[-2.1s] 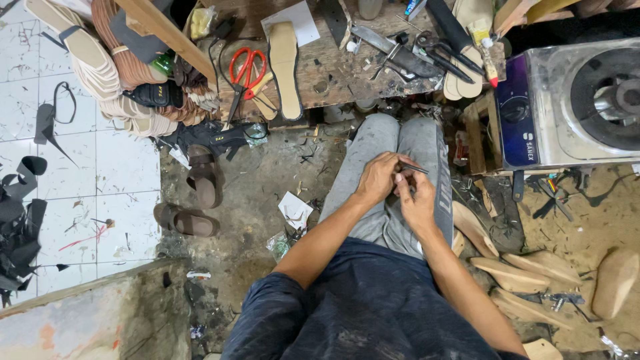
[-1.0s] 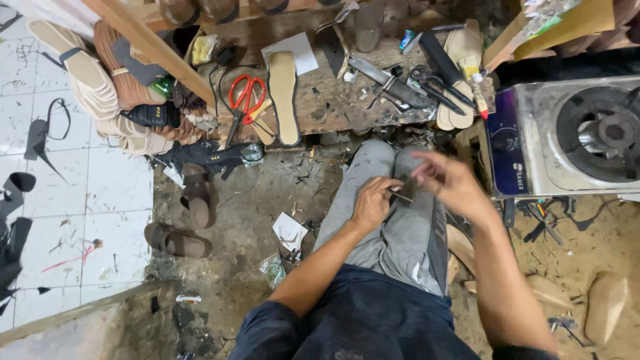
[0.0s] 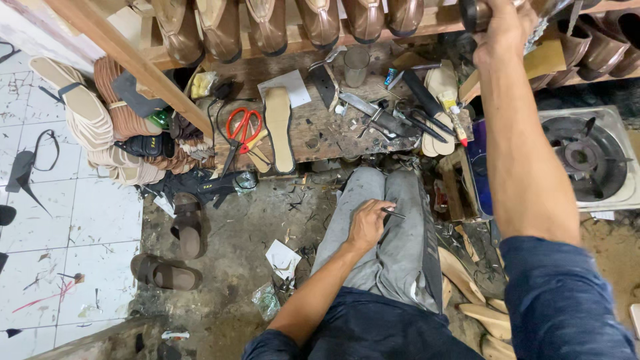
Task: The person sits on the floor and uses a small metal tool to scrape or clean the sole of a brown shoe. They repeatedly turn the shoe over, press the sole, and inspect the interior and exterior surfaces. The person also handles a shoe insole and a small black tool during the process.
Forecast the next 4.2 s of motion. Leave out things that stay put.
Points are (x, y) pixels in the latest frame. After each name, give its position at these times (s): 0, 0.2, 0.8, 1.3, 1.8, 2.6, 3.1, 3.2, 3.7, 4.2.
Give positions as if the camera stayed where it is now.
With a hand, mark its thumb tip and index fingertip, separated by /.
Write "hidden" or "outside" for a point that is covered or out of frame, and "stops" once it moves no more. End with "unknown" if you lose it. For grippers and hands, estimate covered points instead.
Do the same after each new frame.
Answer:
glossy brown shoe on a wooden last: (490, 12) (495, 38) (466, 241) (506, 65) outside (453, 24) stops
left hand: (382, 212)/(391, 204) (382, 211)/(392, 204) (380, 214)/(391, 206) (380, 210)/(387, 203) (383, 210)/(389, 204) (386, 217)/(392, 206) (363, 235)/(357, 213) (356, 237)/(341, 214) (356, 234)/(338, 210) (367, 259)/(367, 239)
right hand: outside (514, 49)/(517, 37) (504, 194)/(488, 176) (492, 105)/(508, 25) outside (383, 219)/(393, 210) (394, 213)/(406, 221) (396, 215)/(408, 222) (393, 203)/(410, 213) (414, 218)/(425, 221)

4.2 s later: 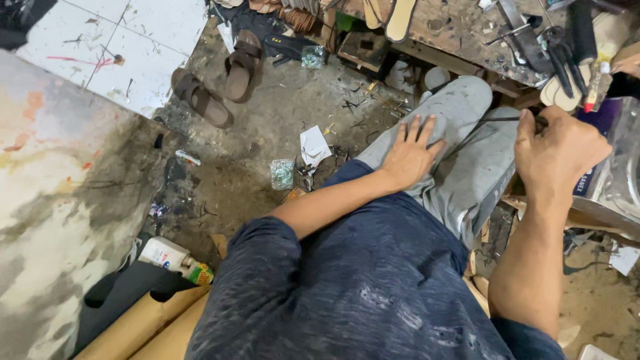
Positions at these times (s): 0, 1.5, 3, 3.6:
small bent dark metal tool: (512, 119) (550, 134) (530, 90) (528, 82)
left hand: (429, 160)/(443, 141) (441, 172)/(461, 150) (439, 151)/(454, 131) (442, 131)/(451, 93)
right hand: (530, 126)/(539, 134) (555, 130)/(565, 151) (541, 85)/(552, 97) (534, 73)/(545, 89)

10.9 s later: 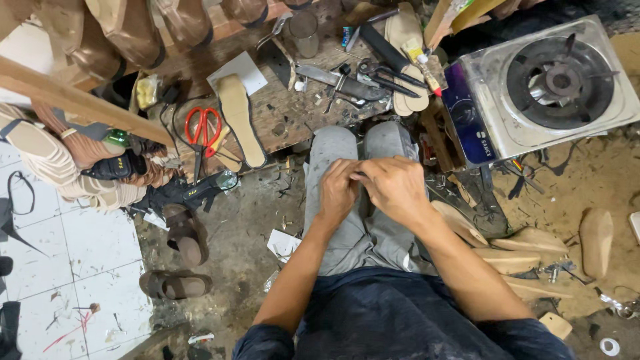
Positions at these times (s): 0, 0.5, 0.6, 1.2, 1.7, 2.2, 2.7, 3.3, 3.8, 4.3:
small bent dark metal tool: (358, 175) (375, 173) (375, 172) (358, 165) (356, 166) (357, 166) (358, 169) (361, 170) (369, 169) (381, 174)
left hand: (356, 175)/(361, 164) (357, 167)/(369, 155) (356, 167)/(369, 155) (371, 156)/(372, 153) (373, 153)/(372, 152) (371, 154)/(372, 151) (368, 156)/(369, 153) (366, 159)/(368, 153) (366, 159)/(370, 152) (365, 170)/(374, 162)
right hand: (355, 178)/(361, 170) (388, 196)/(393, 162) (388, 205)/(390, 180) (441, 221)/(442, 213) (417, 227)/(438, 226) (418, 236)/(436, 226) (421, 243)/(426, 249) (413, 244)/(418, 246) (422, 241)/(425, 239) (447, 175)/(443, 164)

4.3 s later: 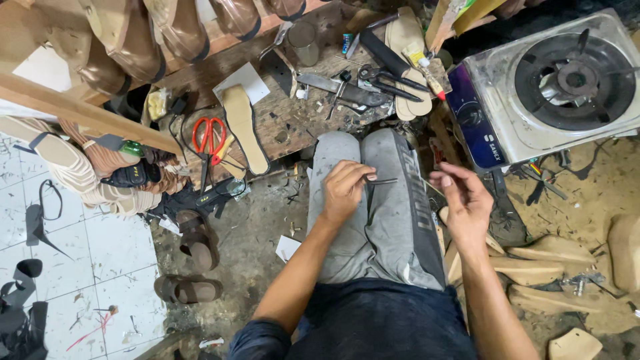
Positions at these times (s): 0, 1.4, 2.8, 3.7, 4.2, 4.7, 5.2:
small bent dark metal tool: (378, 181) (378, 172) (371, 190) (360, 183) (361, 181) (363, 181) (368, 176)
left hand: (363, 177)/(371, 168) (370, 177)/(366, 172) (363, 191)/(368, 183) (356, 186)/(360, 177) (357, 185)/(358, 179) (360, 186)/(359, 181) (363, 181)/(361, 178)
right hand: (447, 181)/(443, 170) (378, 184)/(379, 165) (373, 198)/(373, 188) (364, 190)/(362, 182) (363, 186)/(365, 181) (363, 184)/(366, 179) (372, 179)/(372, 176)

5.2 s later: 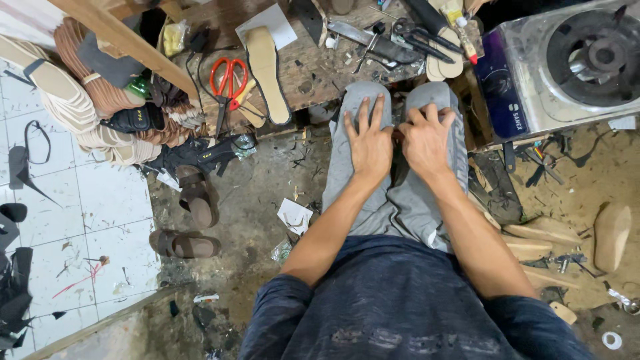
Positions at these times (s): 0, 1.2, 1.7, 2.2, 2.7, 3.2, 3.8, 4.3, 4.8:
small bent dark metal tool: (397, 130) (399, 126) (399, 129) (393, 140) (396, 141) (393, 142) (382, 134) (385, 132) (392, 132)
left hand: (391, 135)/(388, 132) (393, 134)/(389, 135) (396, 141)/(394, 136) (368, 161)/(370, 150) (368, 159)/(370, 147) (385, 147)/(383, 139) (376, 142)/(375, 137) (378, 136)/(378, 134) (387, 141)/(385, 139)
right hand: (401, 133)/(401, 130) (404, 133)/(403, 132) (401, 139)/(397, 133) (395, 145)/(389, 137) (397, 148)/(389, 131) (394, 144)/(390, 114) (389, 137)/(388, 130) (391, 133)/(393, 128) (398, 128)/(398, 121)

